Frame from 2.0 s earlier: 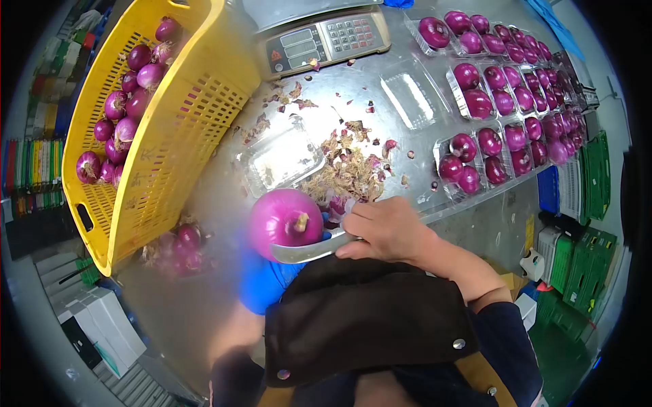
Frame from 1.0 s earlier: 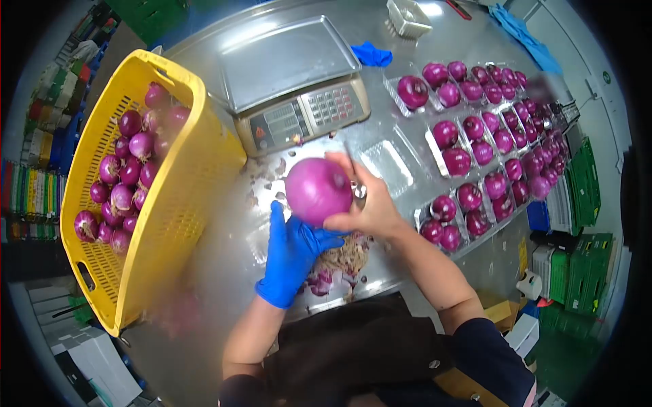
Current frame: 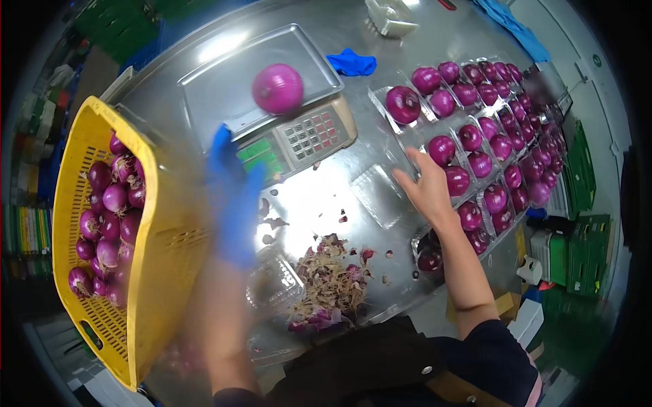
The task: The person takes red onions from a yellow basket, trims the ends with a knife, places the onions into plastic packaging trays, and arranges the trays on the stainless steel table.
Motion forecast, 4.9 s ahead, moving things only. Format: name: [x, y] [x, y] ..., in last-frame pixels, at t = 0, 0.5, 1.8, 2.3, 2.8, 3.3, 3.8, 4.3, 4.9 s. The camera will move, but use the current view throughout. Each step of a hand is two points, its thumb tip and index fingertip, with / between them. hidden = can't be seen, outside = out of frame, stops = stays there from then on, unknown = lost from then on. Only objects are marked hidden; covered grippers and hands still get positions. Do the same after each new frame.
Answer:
curved knife: [411, 163] [432, 187] [422, 181] [477, 175] [551, 125] [538, 128] [548, 125] [541, 109] [503, 159]
large red onion: [278, 90] [298, 81] [404, 193] [449, 178] [539, 112] [530, 106] [535, 100] [535, 106] [535, 109]
clear plastic tray: [382, 195] [382, 195] [377, 189] [421, 167] [537, 109] [530, 108] [539, 105] [536, 110] hidden
left hand: [259, 162]/[225, 129] [314, 95]/[272, 62] [351, 192]/[351, 195] [426, 174]/[419, 168] [429, 182]/[413, 173] [428, 192]/[430, 185] [419, 211]/[424, 204] [421, 208]/[421, 206] [310, 266]/[293, 246]
right hand: [398, 172]/[409, 149] [433, 210]/[440, 197] [427, 200]/[425, 188] [477, 175]/[460, 172] [553, 121]/[547, 124] [545, 122]/[539, 125] [544, 116]/[551, 122] [543, 124]/[543, 123] [495, 160]/[494, 150]

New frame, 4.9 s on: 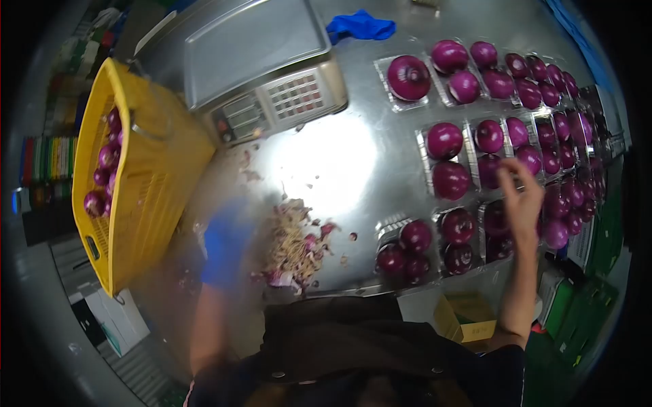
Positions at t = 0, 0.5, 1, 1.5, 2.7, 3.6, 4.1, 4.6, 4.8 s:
curved knife: [513, 177] [288, 251] [213, 256] [294, 222] [226, 254] [258, 304] [233, 322] [252, 299] [262, 289]
clear plastic tray: hidden [237, 215] [225, 221] [297, 153] [337, 173] stops
red onion: hidden hidden hidden hidden [79, 232] [227, 292] [239, 311] [236, 295] [257, 272]
left hand: [250, 224]/[242, 202] [234, 252]/[230, 246] [225, 252]/[224, 244] [120, 287]/[108, 278] [89, 253]/[64, 210] [197, 296]/[227, 274] [212, 299]/[243, 303] [219, 302]/[236, 276] [266, 296]/[237, 253]
right hand: [502, 173]/[506, 161] [302, 273]/[301, 260] [235, 264]/[228, 254] [294, 221]/[297, 218] [225, 273]/[231, 258] [265, 319]/[285, 317] [244, 334]/[267, 326] [254, 315]/[264, 295] [239, 296]/[257, 263]

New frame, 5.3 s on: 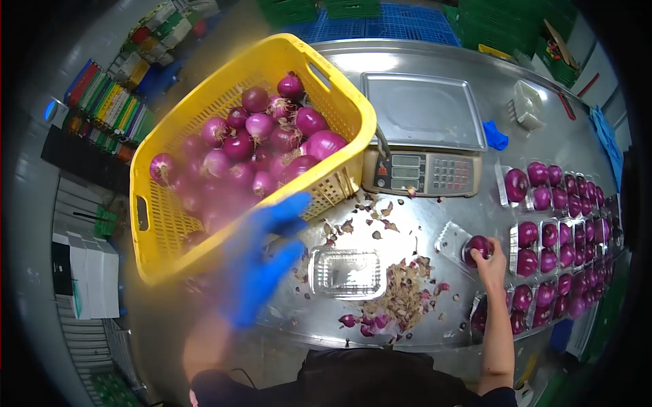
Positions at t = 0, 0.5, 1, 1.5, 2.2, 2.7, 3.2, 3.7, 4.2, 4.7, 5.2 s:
curved knife: [487, 254] [481, 269] [431, 270] [384, 345] [390, 365] [402, 338] [426, 318] [501, 277] [491, 249] [560, 316] [552, 332]
clear plastic tray: [461, 246] [461, 246] [461, 246] [461, 246] [461, 246] [461, 246] [461, 246] [461, 246] [471, 240] [542, 282] [561, 299]
red onion: [478, 250] [480, 247] [480, 247] [480, 247] [480, 247] [480, 247] [480, 247] [480, 247] [484, 246] [550, 296] [560, 309]
red onion: hidden hidden [268, 123] [376, 350] [371, 333] [366, 331] [399, 316] [453, 259] [457, 235] [537, 272] [564, 286]
left hand: [301, 244]/[296, 204] [256, 97]/[272, 83] [283, 150]/[265, 94] [366, 371]/[391, 321] [360, 329]/[376, 316] [352, 320]/[374, 319] [401, 312]/[399, 298] [469, 263]/[460, 237] [448, 244]/[450, 230] [524, 292]/[531, 271] [363, 285]/[375, 260]
right hand: [476, 251]/[489, 240] [474, 266]/[482, 252] [427, 288]/[432, 274] [399, 358]/[411, 349] [404, 373]/[422, 363] [408, 351]/[417, 351] [419, 335]/[422, 326] [491, 283]/[499, 274] [485, 263]/[490, 261] [547, 314]/[546, 316] [561, 320]/[551, 325]

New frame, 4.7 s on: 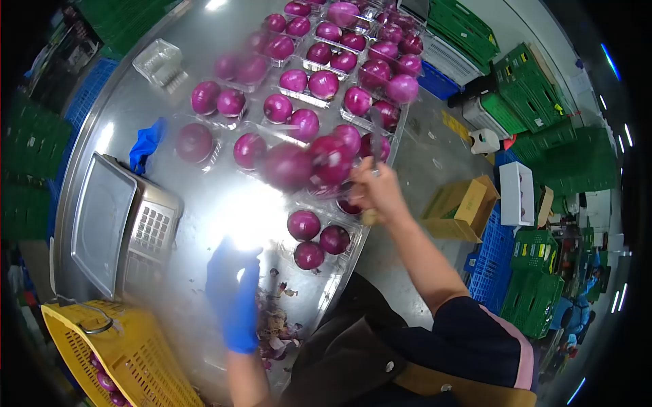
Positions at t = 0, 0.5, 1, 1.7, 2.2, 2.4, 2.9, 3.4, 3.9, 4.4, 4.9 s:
curved knife: [375, 148] [406, 144] [290, 269] [214, 386] [202, 336] [228, 248] [211, 309] [215, 336] [218, 391] [258, 375] outside
clear plastic tray: [304, 165] [366, 121] [268, 324] stops
red onion: [330, 160] [377, 129] [270, 358] stops
red onion: [287, 167] [351, 112] [256, 305] stops
clear plastic tray: hidden hidden [209, 352] [206, 360] [183, 314] [212, 238] [215, 245] stops
red onion: hidden hidden hidden hidden hidden hidden [127, 364] [117, 372] outside outside [245, 401]
stack of clear plastic trays: [214, 351] [214, 351] [214, 351] [212, 358] [229, 359] stops
left hand: [250, 262]/[233, 233] [218, 362]/[195, 349] [237, 375]/[223, 368] [228, 379]/[225, 376] outside outside [125, 377]/[111, 364] [120, 375]/[108, 356] outside/[178, 406] outside/[228, 390] outside/[243, 381]
right hand: [355, 172]/[358, 173] [397, 126]/[398, 139] [277, 272]/[272, 266] [233, 381]/[219, 377] [199, 336]/[194, 334] [236, 260]/[234, 253] [219, 320]/[217, 315] [224, 343]/[218, 337] [227, 399]/[224, 384] [271, 378]/[280, 363] outside/[281, 393]

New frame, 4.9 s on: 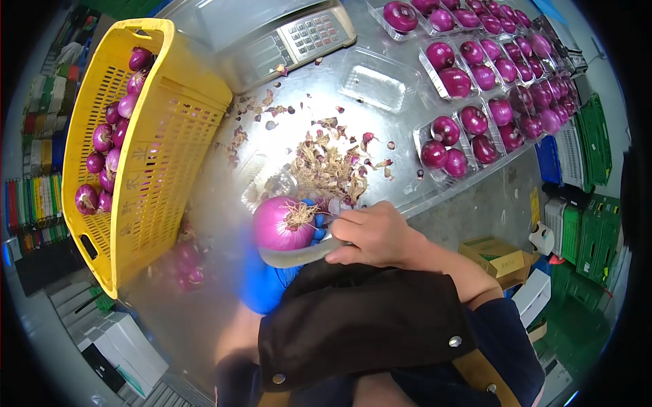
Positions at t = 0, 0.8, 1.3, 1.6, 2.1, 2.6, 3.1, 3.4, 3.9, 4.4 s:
curved knife: [304, 254] [327, 192] [373, 119] [347, 120] [334, 145] [359, 151] [344, 144] [336, 141] [325, 136] [294, 172]
red onion: [283, 225] [279, 220] [320, 157] [302, 170] [273, 184] [334, 151] [397, 82] stops
red onion: hidden hidden hidden hidden hidden hidden hidden hidden [122, 235] [69, 241]
left hand: [247, 219]/[292, 207] [274, 226]/[266, 193] [336, 173]/[299, 134] [299, 176]/[289, 147] [279, 189]/[256, 167] [298, 173]/[301, 152] [166, 223]/[161, 187] [65, 243]/[67, 225] [127, 248]/[119, 221] [89, 252]/[56, 213]
right hand: [325, 257]/[351, 236] [322, 218]/[327, 193] [349, 162]/[347, 148] [332, 166]/[328, 157] [346, 171]/[347, 155] [325, 178]/[330, 122] [391, 89]/[403, 64] [396, 85]/[405, 64] [317, 138]/[319, 137] [285, 181]/[285, 171]

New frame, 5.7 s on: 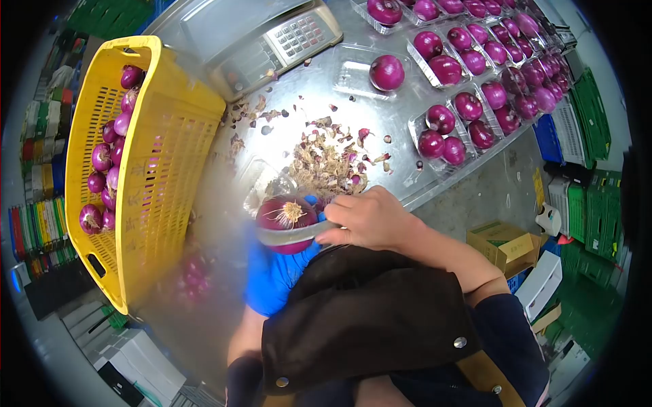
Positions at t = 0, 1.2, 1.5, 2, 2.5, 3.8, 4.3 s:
curved knife: [297, 235] [314, 245] [316, 239] [324, 232] [349, 215] [409, 75] [541, 46]
clear plastic tray: [368, 73] [368, 73] [368, 73] [368, 73] [368, 73] [370, 71] [501, 13]
red onion: [386, 73] [386, 73] [386, 73] [386, 73] [386, 73] [392, 67] [517, 22]
red onion: [286, 224] [280, 241] [297, 234] [319, 233] [309, 230] [340, 80] [489, 5]
left hand: [248, 218]/[292, 201] [265, 260]/[268, 211] [311, 266]/[273, 203] [333, 261]/[297, 197] [327, 252]/[278, 203] [326, 89]/[323, 76] [353, 47]/[334, 33]
right hand: [321, 244]/[344, 222] [337, 254]/[357, 239] [339, 252]/[364, 235] [348, 244]/[370, 229] [367, 231]/[380, 230] [406, 82]/[406, 82] [526, 42]/[529, 43]

